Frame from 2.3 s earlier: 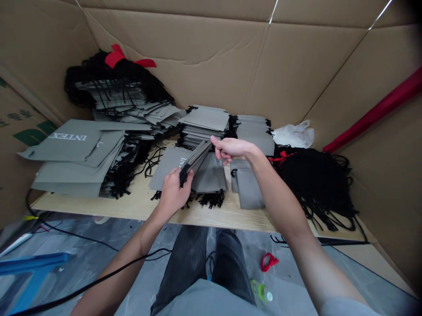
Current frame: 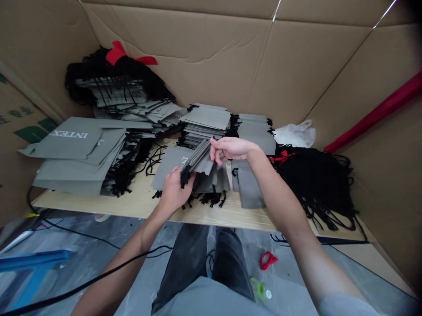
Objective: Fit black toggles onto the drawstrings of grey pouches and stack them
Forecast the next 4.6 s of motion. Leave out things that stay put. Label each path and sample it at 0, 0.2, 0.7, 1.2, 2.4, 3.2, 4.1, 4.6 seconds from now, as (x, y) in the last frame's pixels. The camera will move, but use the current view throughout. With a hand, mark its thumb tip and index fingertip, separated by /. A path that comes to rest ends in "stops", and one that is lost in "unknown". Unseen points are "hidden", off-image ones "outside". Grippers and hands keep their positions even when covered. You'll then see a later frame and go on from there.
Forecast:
bundle of grey drawstring pouches: (191, 162) (192, 163) (193, 163) (193, 162) (195, 160) (194, 131) (191, 133) (196, 140)
left hand: (196, 173)/(192, 168) (198, 175)/(194, 177) (200, 177)/(196, 168) (197, 174)/(193, 168) (191, 180)/(191, 163) (188, 164)/(196, 139) (186, 139)/(178, 129) (194, 152)/(180, 133)
right hand: (206, 137)/(213, 160) (206, 135)/(210, 155) (210, 149)/(223, 166) (212, 152)/(216, 169) (207, 126)/(207, 159) (203, 137)/(205, 128) (208, 143)/(218, 123) (208, 146)/(222, 125)

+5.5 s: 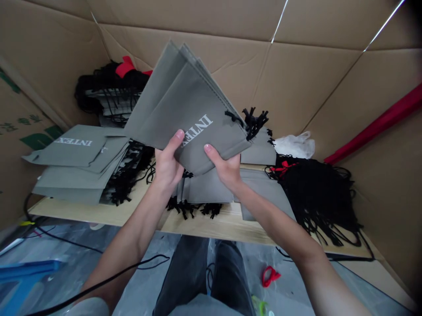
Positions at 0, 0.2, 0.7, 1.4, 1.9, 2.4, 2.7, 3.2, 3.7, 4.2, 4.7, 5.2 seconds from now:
bundle of grey drawstring pouches: (188, 116) (194, 112) (201, 170) (195, 175) (191, 175) (188, 175) (189, 175) (189, 174) (195, 177) (196, 176) (197, 177) (201, 176)
right hand: (206, 143)/(213, 131) (217, 131)/(223, 123) (219, 158)/(221, 157) (217, 162)/(219, 160) (215, 159)/(220, 151) (221, 157)/(224, 151) (220, 158)/(221, 155) (219, 158)/(222, 154) (213, 163)/(218, 154) (212, 167)/(213, 159) (211, 171)/(212, 161) (257, 166)/(262, 161)

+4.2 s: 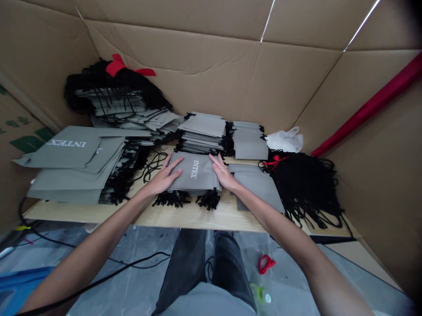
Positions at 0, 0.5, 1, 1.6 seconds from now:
black cord: hidden hidden (278, 175) (241, 113)
left hand: (183, 169)/(183, 159) (182, 169)/(182, 159) (184, 169)/(182, 159) (217, 180)/(194, 128)
right hand: (209, 164)/(209, 156) (207, 168)/(208, 158) (251, 161)/(256, 157) (249, 108)/(240, 121)

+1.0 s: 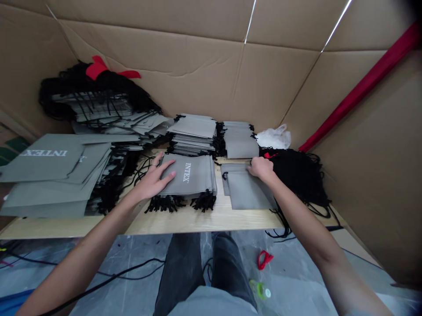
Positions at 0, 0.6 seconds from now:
black cord: (269, 172) (226, 114)
left hand: (176, 172)/(174, 162) (208, 182)/(182, 131)
right hand: (243, 160)/(247, 156) (233, 110)/(225, 123)

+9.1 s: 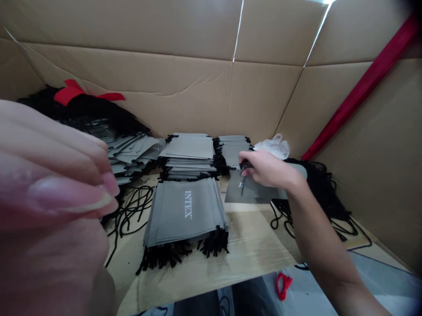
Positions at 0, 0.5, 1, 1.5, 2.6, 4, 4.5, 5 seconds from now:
grey drawstring pouch: (254, 189) (234, 189) (225, 199) (224, 193) (213, 221) (213, 224) (211, 218) (210, 238)
grey drawstring pouch: hidden hidden hidden (269, 214) (254, 203) (245, 205) (248, 208) (254, 219)
right hand: (250, 173)/(241, 171) (250, 166)/(243, 165) (225, 173)/(230, 175) (236, 154)/(228, 166) (233, 169)/(245, 168) (233, 170)/(230, 171) (235, 168)/(235, 174) (234, 179)/(234, 184)

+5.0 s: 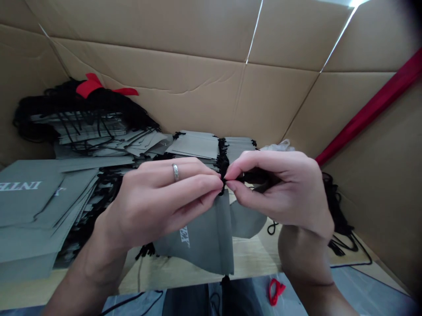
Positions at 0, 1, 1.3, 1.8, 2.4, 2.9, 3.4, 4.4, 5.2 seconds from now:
grey drawstring pouch: (204, 233) (214, 227) (208, 228) (212, 225) (208, 232) (218, 212) (214, 208) (198, 230) (193, 245)
grey drawstring pouch: (247, 221) (243, 214) (242, 214) (241, 215) (247, 215) (247, 213) (247, 211) (241, 224) (260, 248)
left hand: (211, 192)/(226, 196) (211, 186)/(220, 191) (212, 184)/(217, 186) (215, 181)/(225, 192) (217, 177)/(224, 179) (226, 177)/(226, 176) (224, 176)/(228, 184) (217, 187)/(216, 203) (225, 197)/(222, 217)
right hand: (232, 182)/(232, 187) (234, 176)/(233, 182) (233, 183)/(235, 187) (233, 178)/(232, 180) (237, 175)/(239, 176) (239, 171)/(240, 170) (236, 173)/(237, 171) (224, 196)/(229, 194) (226, 210)/(233, 199)

